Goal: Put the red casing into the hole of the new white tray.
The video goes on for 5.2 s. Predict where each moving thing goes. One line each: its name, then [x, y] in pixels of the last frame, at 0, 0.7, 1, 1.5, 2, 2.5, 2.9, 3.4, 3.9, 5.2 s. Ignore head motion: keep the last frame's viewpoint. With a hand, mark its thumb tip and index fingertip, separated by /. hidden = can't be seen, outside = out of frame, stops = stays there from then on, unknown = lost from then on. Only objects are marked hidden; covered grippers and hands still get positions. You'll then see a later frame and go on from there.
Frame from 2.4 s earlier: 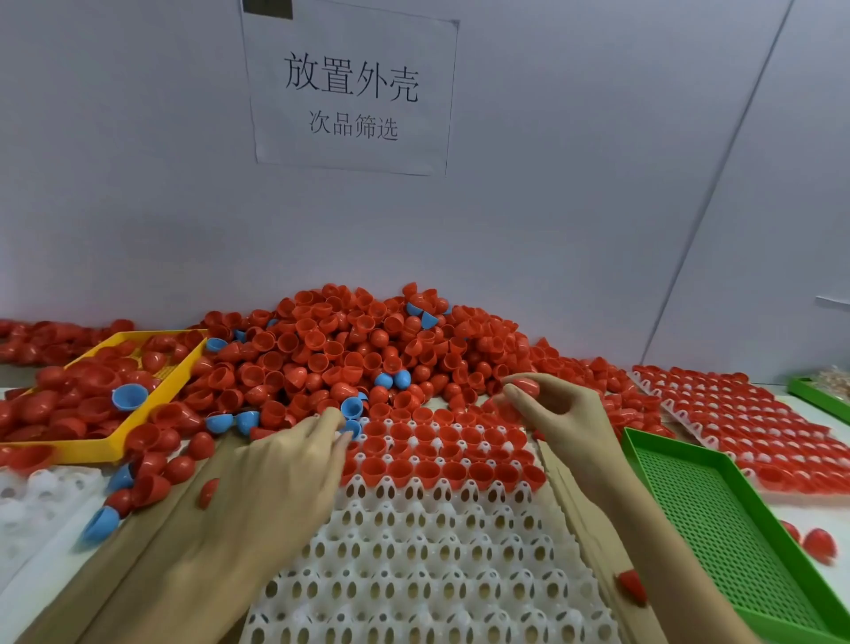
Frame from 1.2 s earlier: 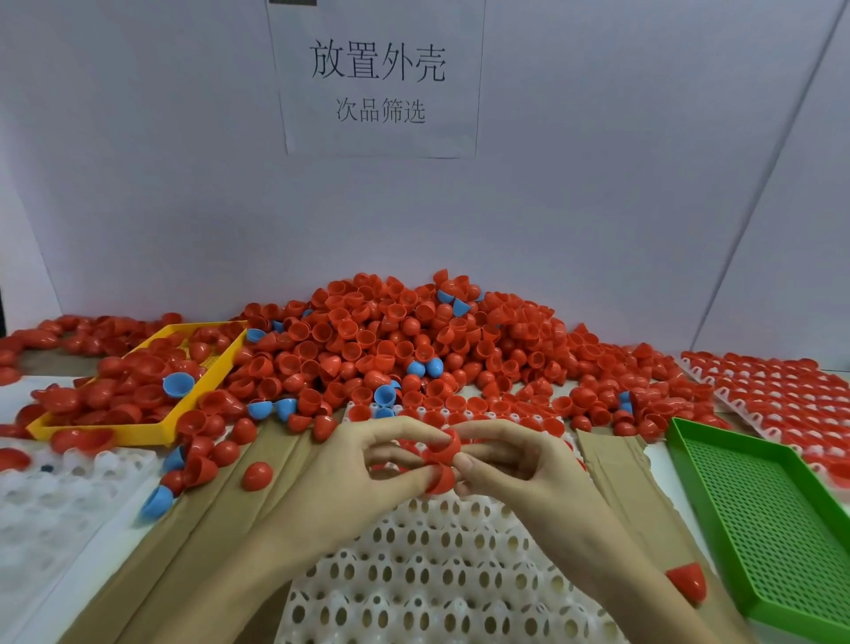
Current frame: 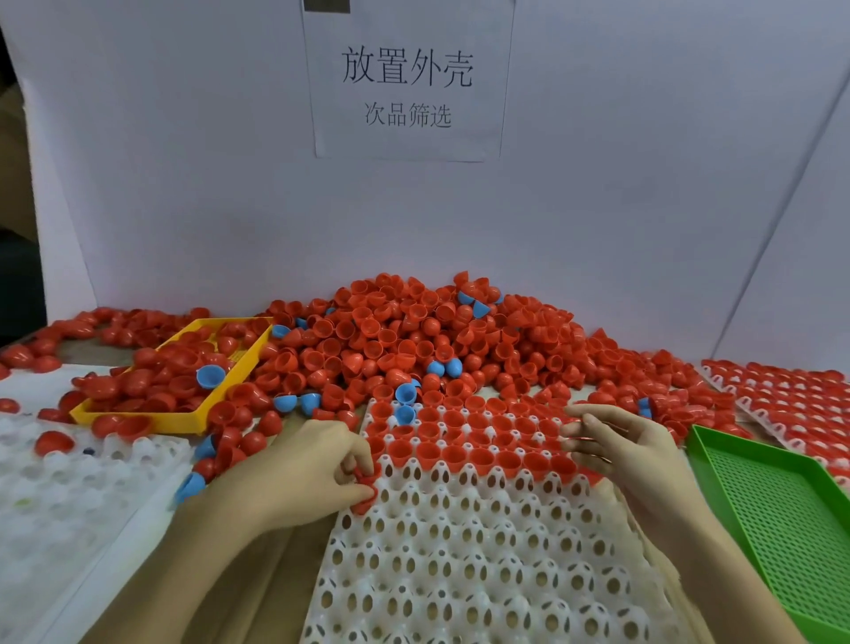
red casing: hidden hidden hidden [450, 420] [397, 435] [395, 502] stops
left hand: [377, 481]/[380, 468] [368, 419]/[343, 446] [362, 409]/[347, 428] [457, 436]/[466, 410] [395, 433]/[408, 417] [414, 482]/[413, 469] [375, 417]/[369, 436] [352, 406]/[336, 433] [346, 405]/[332, 427] [427, 468]/[435, 459]
right hand: [587, 418]/[567, 413] [551, 387]/[516, 375] [534, 385]/[527, 373] [483, 469]/[510, 345] [500, 449]/[519, 365] [571, 411]/[587, 360] [565, 421]/[548, 412] [492, 378]/[470, 355] [480, 356]/[457, 351] [536, 417]/[520, 421]

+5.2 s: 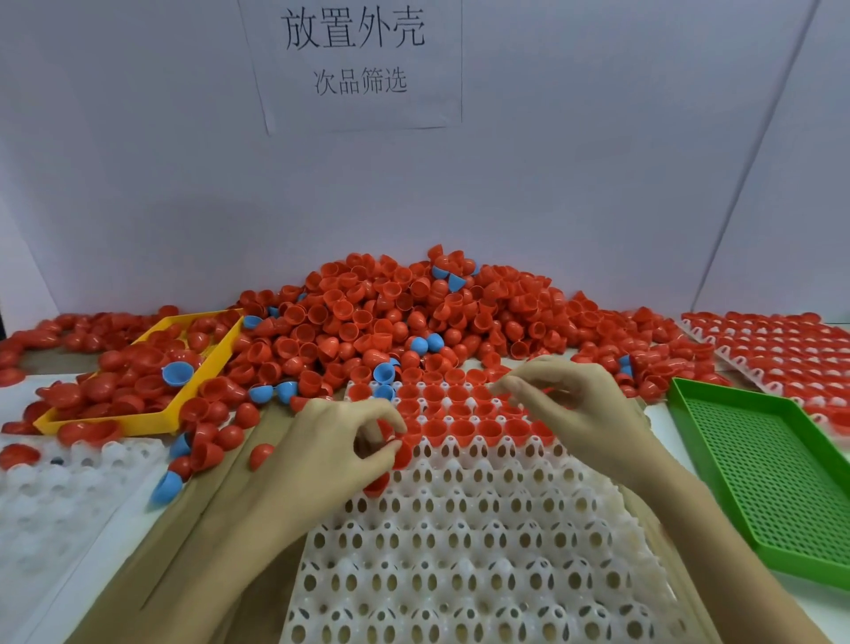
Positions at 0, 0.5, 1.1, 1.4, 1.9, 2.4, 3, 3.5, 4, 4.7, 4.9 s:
red casing: [400, 454] [408, 479] [408, 480] [408, 480] [408, 480] [408, 480] [408, 480] hidden hidden hidden hidden
red casing: hidden hidden [581, 375] [586, 371] [549, 385] [490, 407] [445, 414] [435, 434] [409, 455] [436, 473] [443, 480]
left hand: [402, 444]/[410, 435] [418, 447]/[419, 444] [322, 405]/[317, 425] [328, 401]/[322, 421] [344, 399]/[346, 407] [445, 442]/[451, 380] [446, 434]/[451, 395] [455, 442]/[458, 425] [437, 447]/[453, 433] [443, 468]/[450, 452] [448, 461]/[453, 449]
right hand: [509, 383]/[494, 389] [576, 356]/[560, 360] [603, 379]/[571, 357] [570, 381]/[567, 379] [552, 388]/[549, 383] [497, 419]/[495, 408] [497, 390]/[478, 387] [459, 432]/[450, 432] [497, 401]/[480, 407] [472, 442]/[445, 442] [512, 409]/[482, 411]

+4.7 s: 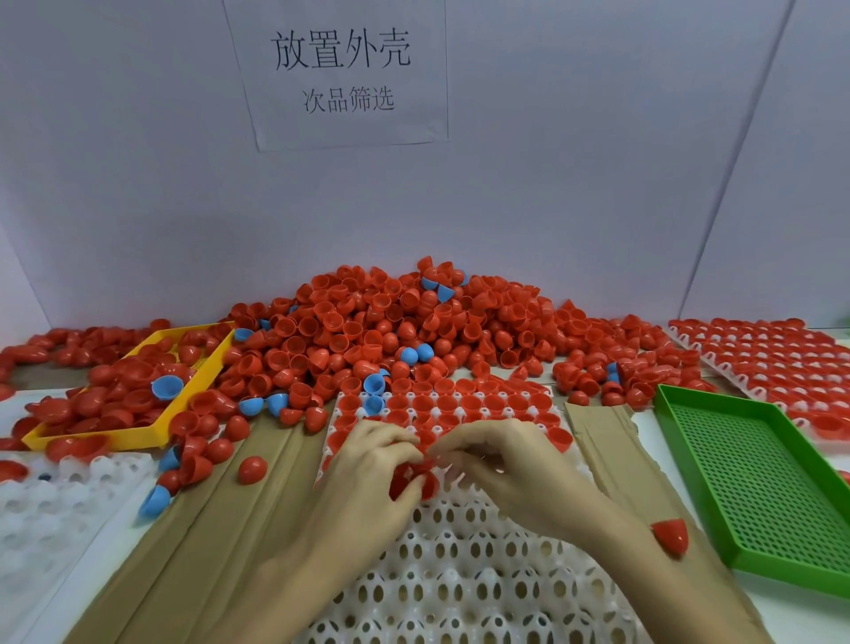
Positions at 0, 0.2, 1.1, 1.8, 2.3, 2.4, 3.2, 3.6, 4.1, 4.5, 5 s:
red casing: [422, 483] [430, 490] [389, 492] stops
red casing: [429, 463] [428, 468] [422, 490] stops
blue casing: [425, 352] [425, 352] [425, 352] [433, 358] [457, 375] stops
left hand: [430, 479]/[437, 462] [434, 471]/[440, 459] [408, 461]/[384, 484] [393, 445]/[374, 467] [392, 445]/[373, 463] [389, 440]/[369, 458] [447, 466]/[463, 433] [445, 456]/[456, 439] [445, 466]/[447, 448] [468, 475]/[474, 457] [474, 479]/[476, 474]
right hand: [458, 452]/[431, 452] [497, 419]/[468, 420] [458, 360]/[413, 333] [446, 357]/[449, 348] [451, 327]/[494, 344] [458, 320]/[498, 348] [449, 461]/[448, 445] [480, 435]/[463, 427] [524, 407]/[512, 409] [485, 457]/[472, 450] [496, 427]/[481, 396]

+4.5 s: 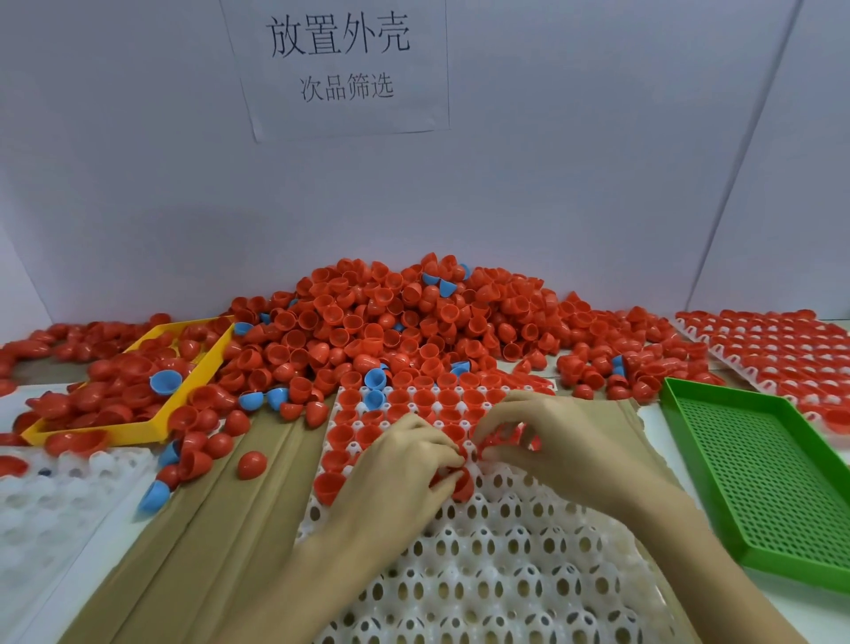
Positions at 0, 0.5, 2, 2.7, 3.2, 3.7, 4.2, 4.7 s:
red casing: hidden hidden hidden [436, 422] [470, 446] [455, 471] [494, 485] [497, 470]
left hand: [469, 471]/[476, 452] [475, 475]/[478, 469] [324, 396]/[324, 373] [411, 417]/[421, 386] [461, 462]/[450, 413] [479, 497]/[461, 437] [349, 405]/[327, 401] [359, 414]/[332, 376]
right hand: [487, 452]/[473, 445] [497, 422]/[483, 391] [497, 410]/[479, 412] [477, 407]/[450, 368] [476, 433]/[476, 421] [457, 457]/[454, 446] [483, 469]/[481, 452] [491, 460]/[486, 453]

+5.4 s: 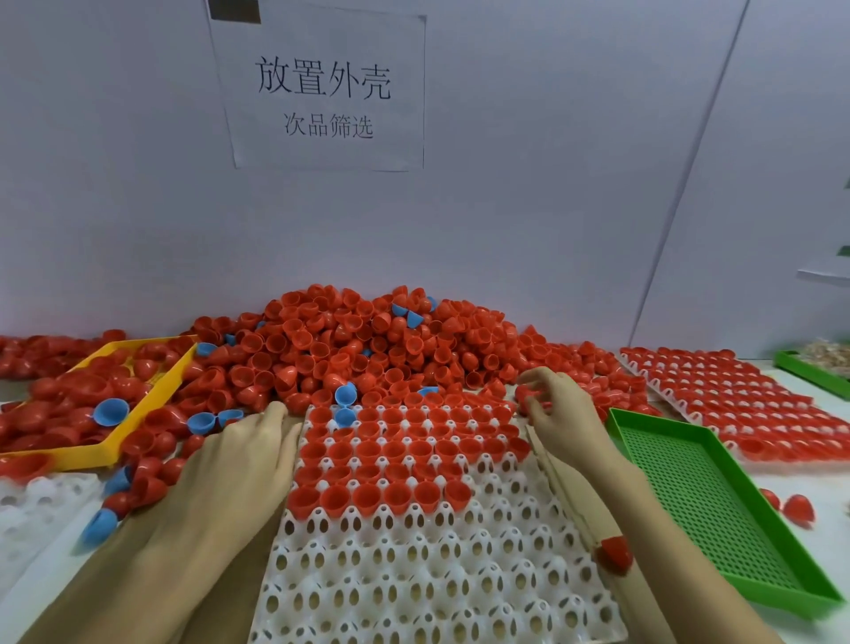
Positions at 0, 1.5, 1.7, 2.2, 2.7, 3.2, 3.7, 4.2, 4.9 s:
red casing: hidden hidden hidden [528, 342] [420, 436] [414, 471] [483, 447] [484, 490] [484, 494]
left hand: [295, 429]/[285, 438] [384, 430]/[389, 395] [382, 430]/[397, 427] [386, 445]/[397, 452] [394, 458]/[407, 434] [389, 455]/[392, 450] [360, 410]/[382, 417] [312, 425]/[302, 424] [311, 425]/[298, 413]
right hand: [527, 393]/[516, 379] [487, 377]/[476, 356] [525, 357]/[520, 348] [523, 338]/[521, 343] [429, 427]/[405, 439] [427, 460]/[404, 454] [488, 442]/[472, 427] [479, 478]/[475, 474] [535, 413]/[524, 411]

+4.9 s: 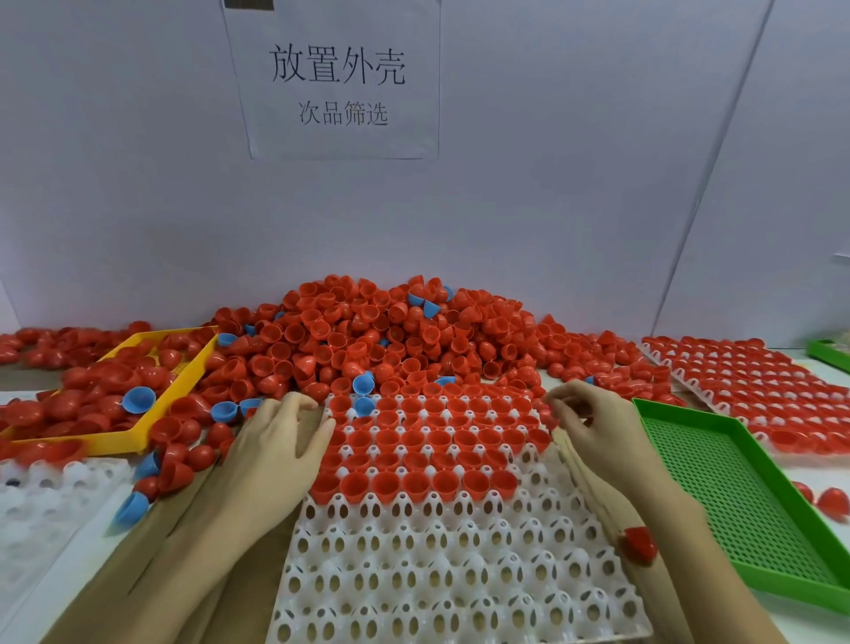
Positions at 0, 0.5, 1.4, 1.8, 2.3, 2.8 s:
red casing: hidden [551, 398] [448, 475] [487, 439] [533, 479] [531, 481]
left hand: [331, 413]/[318, 402] [342, 413]/[340, 408] [423, 468]/[429, 442] [409, 435]/[391, 423] [323, 429]/[318, 432] [317, 415]/[313, 425]
right hand: [556, 402]/[544, 400] [548, 402]/[548, 382] [453, 457]/[440, 413] [483, 449]/[467, 432] [525, 469]/[519, 457] [526, 439]/[522, 442]

